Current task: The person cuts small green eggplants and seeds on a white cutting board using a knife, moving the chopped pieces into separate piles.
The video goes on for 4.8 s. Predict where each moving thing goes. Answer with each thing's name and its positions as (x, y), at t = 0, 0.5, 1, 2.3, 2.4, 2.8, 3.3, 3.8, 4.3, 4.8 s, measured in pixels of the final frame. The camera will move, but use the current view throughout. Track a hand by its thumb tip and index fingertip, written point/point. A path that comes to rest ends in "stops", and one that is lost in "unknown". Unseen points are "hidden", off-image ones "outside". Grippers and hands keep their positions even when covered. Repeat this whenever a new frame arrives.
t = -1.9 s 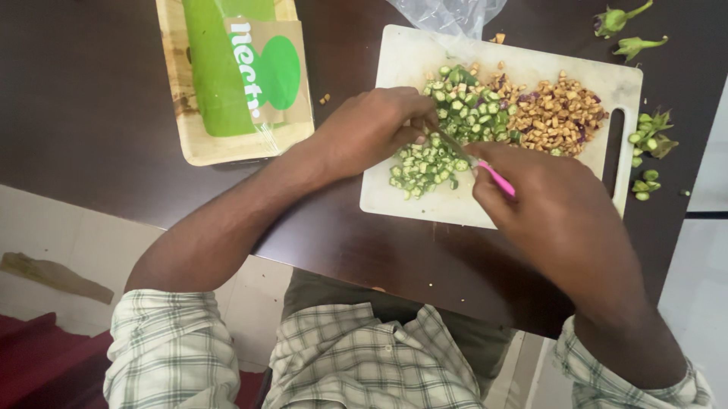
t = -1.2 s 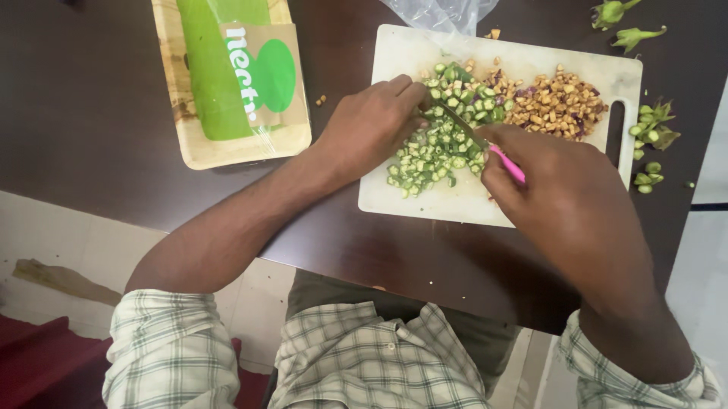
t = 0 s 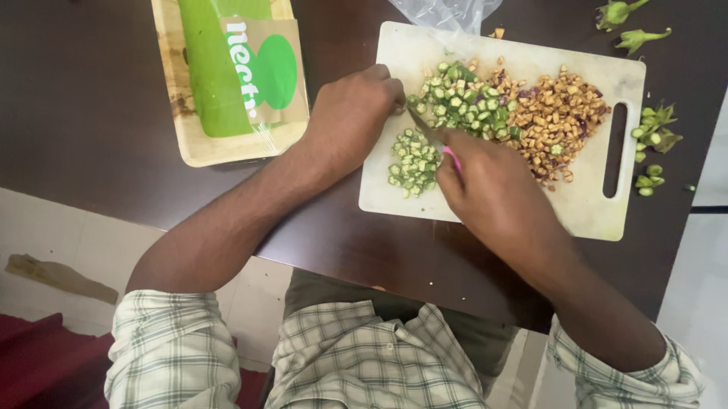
small knife with pink handle: (438, 142) (429, 137) (461, 142) (468, 136) (464, 138) (454, 169) (470, 158) (453, 153) (447, 148) (441, 158)
left hand: (389, 108)/(392, 106) (399, 109)/(386, 102) (386, 99)/(390, 92) (422, 131)/(408, 104) (423, 130)/(408, 102) (422, 126)/(408, 101) (417, 135)/(413, 120) (411, 126)/(404, 117) (396, 122)/(388, 112) (399, 122)/(397, 109)
right hand: (444, 164)/(444, 150) (436, 156)/(427, 130) (466, 159)/(458, 131) (472, 153)/(466, 126) (468, 156)/(464, 133) (459, 182)/(452, 164) (481, 176)/(474, 161) (461, 169)/(454, 151) (454, 163)/(447, 142) (452, 173)/(443, 158)

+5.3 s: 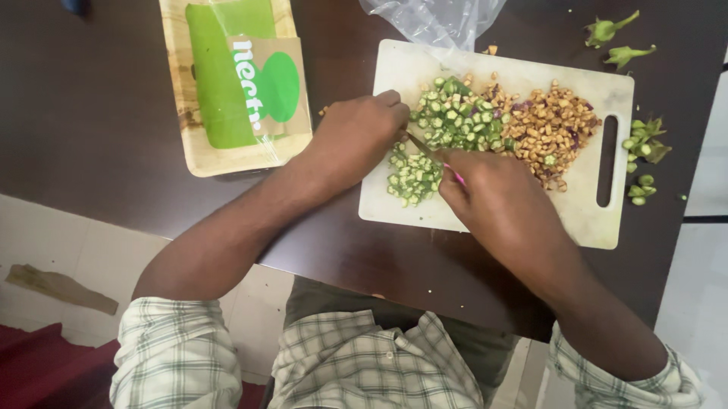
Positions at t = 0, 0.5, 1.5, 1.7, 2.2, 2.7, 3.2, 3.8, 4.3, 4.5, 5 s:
small knife with pink handle: (437, 159) (429, 156) (460, 162) (471, 153) (471, 154) (468, 153) (449, 154) (440, 157) (458, 149) (443, 152) (439, 150)
left hand: (401, 131)/(392, 126) (397, 130)/(393, 122) (397, 128)/(411, 118) (390, 112)/(404, 97) (394, 109)/(419, 81) (404, 126)/(427, 99) (397, 118)/(419, 94) (401, 119)/(416, 100) (403, 125)/(415, 111) (402, 123)/(413, 97) (403, 125)/(413, 103)
right hand: (445, 178)/(436, 157) (433, 181)/(437, 166) (462, 177)/(460, 154) (472, 168)/(473, 144) (470, 169)/(472, 148) (469, 168)/(468, 150) (454, 169)/(450, 147) (449, 175)/(442, 153) (463, 165)/(457, 143) (450, 171)/(446, 154) (443, 168)/(440, 147)

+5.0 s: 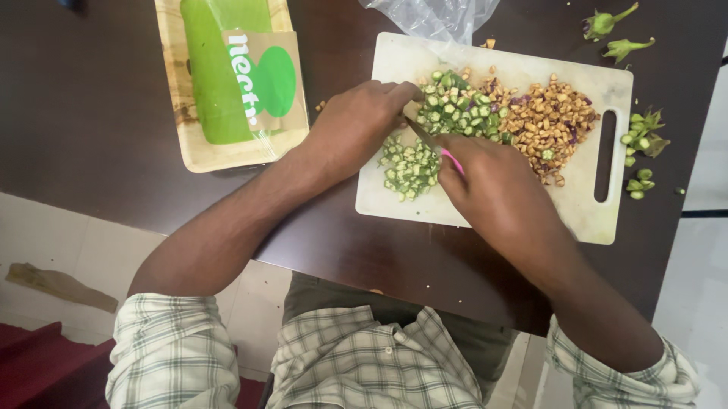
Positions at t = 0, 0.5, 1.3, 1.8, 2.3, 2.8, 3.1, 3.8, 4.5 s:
small knife with pink handle: (437, 147) (431, 150) (433, 148) (451, 151) (452, 155) (452, 155) (447, 154) (433, 146) (443, 154)
left hand: (401, 123)/(411, 100) (398, 125)/(409, 116) (393, 119)/(411, 105) (393, 117)/(412, 97) (392, 114)/(413, 98) (393, 114)/(397, 110) (389, 115)/(399, 109) (394, 116)/(410, 97) (391, 117)/(409, 110)
right hand: (442, 165)/(438, 144) (443, 181)/(439, 167) (440, 169)/(432, 150) (454, 165)/(446, 143) (459, 173)/(454, 152) (458, 172)/(456, 152) (453, 170)/(447, 148) (442, 165)/(436, 143) (452, 176)/(444, 152)

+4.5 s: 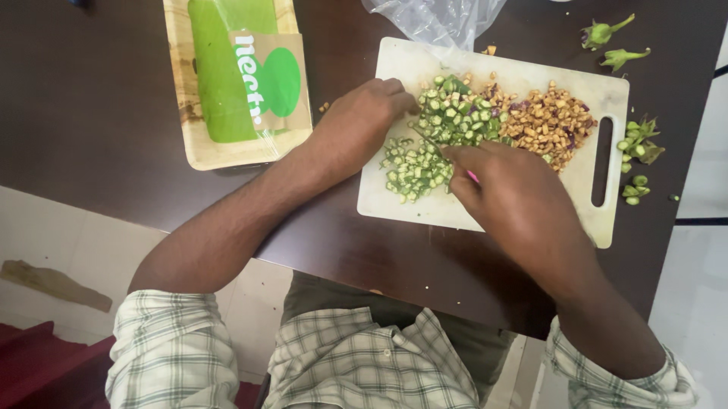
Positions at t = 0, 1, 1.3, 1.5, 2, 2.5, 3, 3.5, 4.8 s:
small knife with pink handle: (446, 155) (446, 143) (464, 146) (456, 143) (449, 140) (442, 139) (436, 145) (436, 149) (457, 151)
left hand: (394, 116)/(411, 111) (398, 111)/(413, 102) (405, 120)/(412, 108) (404, 120)/(414, 106) (407, 121)/(404, 102) (406, 118)/(405, 102) (402, 122)/(407, 111) (403, 125)/(427, 87) (403, 114)/(417, 94)
right hand: (455, 176)/(446, 152) (454, 159)/(449, 140) (474, 165)/(470, 146) (467, 160)/(461, 142) (457, 157)/(454, 138) (452, 157)/(448, 142) (443, 163)/(439, 150) (436, 167)/(440, 155) (460, 169)/(456, 144)

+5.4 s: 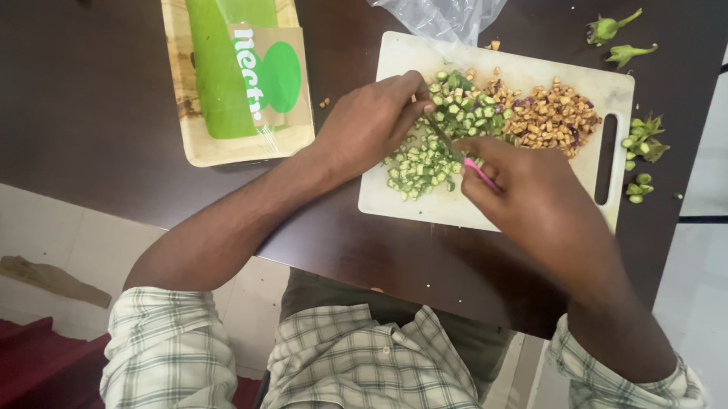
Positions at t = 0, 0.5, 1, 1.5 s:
small knife with pink handle: (458, 155) (464, 159) (474, 155) (464, 161)
left hand: (429, 107)/(416, 99) (428, 110)/(417, 99) (414, 123)/(421, 119) (415, 111)/(418, 100)

